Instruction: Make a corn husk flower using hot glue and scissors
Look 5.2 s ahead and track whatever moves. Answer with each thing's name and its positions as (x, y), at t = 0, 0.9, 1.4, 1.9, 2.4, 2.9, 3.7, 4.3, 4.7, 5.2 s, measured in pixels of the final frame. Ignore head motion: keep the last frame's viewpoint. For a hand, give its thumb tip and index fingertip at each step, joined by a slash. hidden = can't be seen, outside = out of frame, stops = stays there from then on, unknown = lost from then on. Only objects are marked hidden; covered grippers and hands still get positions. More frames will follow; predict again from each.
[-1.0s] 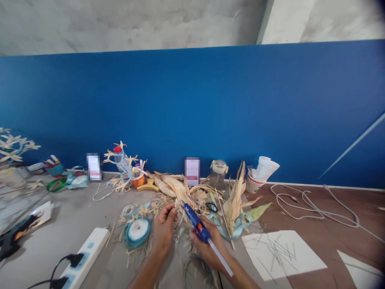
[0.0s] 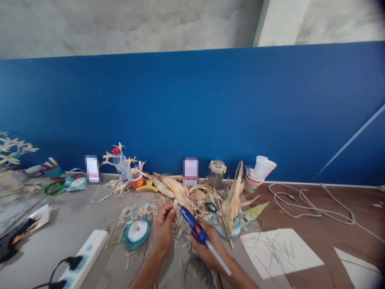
blue hot glue gun: (194, 226) (201, 229) (205, 226) (205, 219) (211, 224) stops
small corn husk flower: (176, 206) (174, 204) (176, 205) (177, 206) (181, 209) (181, 211) (179, 214) (179, 210) stops
left hand: (175, 208)/(175, 207) (175, 207)/(173, 205) (177, 208)/(176, 207) (178, 209)/(177, 207) (180, 210)/(180, 209) (180, 211)/(181, 210) (178, 214)/(181, 215) (180, 211)/(180, 210) (182, 211)/(181, 211) (178, 209)/(176, 208)
right hand: (190, 236)/(194, 239) (208, 241)/(205, 233) (212, 237)/(210, 229) (211, 228)/(210, 220) (185, 210)/(182, 211) (183, 214)/(180, 212) (179, 219)/(176, 212) (181, 218)/(179, 211) (183, 216)/(179, 212) (177, 227)/(175, 225)

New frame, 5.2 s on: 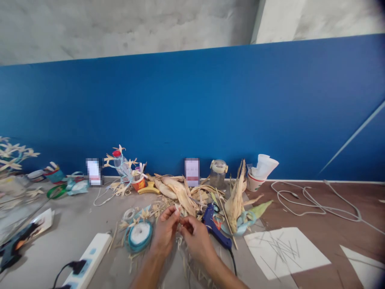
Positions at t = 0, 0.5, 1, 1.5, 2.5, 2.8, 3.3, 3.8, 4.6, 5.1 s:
small corn husk flower: (179, 212) (176, 208) (163, 203) (165, 203) (192, 229) (193, 230) (193, 228) (175, 207) (174, 204) (171, 204)
left hand: (180, 210)/(178, 210) (176, 210)/(176, 214) (167, 206)/(167, 208) (168, 205)/(168, 207) (192, 230)/(190, 236) (193, 232)/(191, 238) (195, 231)/(191, 236) (177, 210)/(177, 215) (175, 206)/(177, 212) (173, 206)/(174, 210)
right hand: (180, 229)/(177, 227) (179, 223)/(180, 226) (179, 226)/(179, 228) outside (194, 228)/(192, 223) (196, 230)/(193, 226) (193, 223)/(193, 225) (197, 210)/(196, 212) (190, 230)/(188, 234) (191, 241)/(191, 243)

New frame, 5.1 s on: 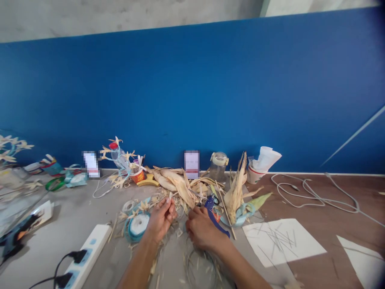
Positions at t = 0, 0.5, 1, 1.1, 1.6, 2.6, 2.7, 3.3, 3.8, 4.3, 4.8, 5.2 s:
small corn husk flower: (170, 197) (169, 196) (167, 196) (167, 195) (168, 196) (171, 197) (171, 197) (177, 199) (176, 199) (175, 204) hidden hidden
corn husk strip: hidden hidden hidden hidden hidden hidden hidden (204, 214) (194, 212) (194, 215) (192, 217) (186, 213)
left hand: (172, 199)/(173, 202) (170, 198)/(171, 202) (170, 197)/(170, 201) (169, 197)/(170, 201) (170, 198)/(171, 201) (173, 199)/(174, 203) (174, 200)/(174, 202) (181, 203)/(179, 203) (179, 203)/(179, 201) (175, 205)/(177, 202) (181, 205)/(185, 205) (187, 209)/(186, 214)
right hand: (190, 231)/(190, 233) (184, 221)/(182, 219) (183, 220)/(183, 224) (183, 219)/(181, 221) (197, 204)/(189, 198) (189, 213)/(184, 210) (188, 211)/(185, 211) (201, 200)/(203, 202) (194, 207)/(197, 209) (194, 210)/(196, 212) (191, 213)/(193, 215) (188, 218)/(188, 222)

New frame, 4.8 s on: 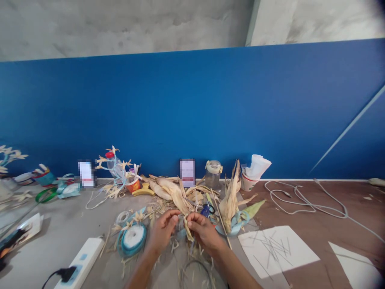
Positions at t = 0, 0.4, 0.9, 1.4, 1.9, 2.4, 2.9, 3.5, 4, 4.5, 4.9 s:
blue hot glue gun: (206, 214) (206, 214) (206, 214) (206, 214) (206, 214) (206, 214) (206, 214) (206, 214) (206, 214) (206, 214) (206, 226)
corn husk strip: (187, 227) (182, 223) (168, 219) (175, 219) (177, 218) (178, 221) (171, 224) (175, 229) (182, 220) (178, 215) (174, 214)
left hand: (177, 215)/(181, 214) (182, 219)/(181, 224) (165, 207)/(167, 210) unknown
right hand: (186, 223)/(189, 225) (184, 228)/(183, 233) (181, 236)/(181, 235) (184, 226)/(181, 226) (189, 228)/(181, 230) (185, 232)/(177, 236) (179, 251)/(172, 249) (175, 227)/(181, 236) (186, 219)/(188, 224) (201, 205)/(199, 213) (210, 225)/(209, 225)

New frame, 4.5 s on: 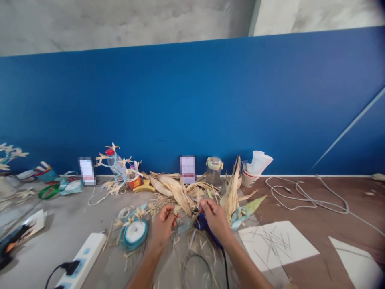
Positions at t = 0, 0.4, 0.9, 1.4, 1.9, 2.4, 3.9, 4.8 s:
blue hot glue gun: (203, 222) (206, 222) (205, 221) (214, 216) (218, 221) (224, 227) stops
corn husk strip: (179, 211) (174, 210) (177, 209) (177, 210) (177, 210) (177, 210) (188, 219) (186, 219)
black-handled scissors: (211, 206) (211, 206) (211, 206) (211, 206) (211, 206) (196, 210) (194, 210) hidden
left hand: (177, 210)/(175, 211) (174, 208)/(172, 209) (176, 210)/(175, 210) (177, 211)/(175, 211) (178, 211)/(177, 211) (177, 211)/(176, 211) (177, 219)/(182, 218) (178, 220)/(180, 218)
right hand: (201, 202)/(200, 210) (210, 221)/(209, 221) (212, 233)/(212, 221) (220, 226)/(219, 217) (228, 230)/(224, 214) (198, 211)/(200, 203) (184, 212)/(188, 209) unknown

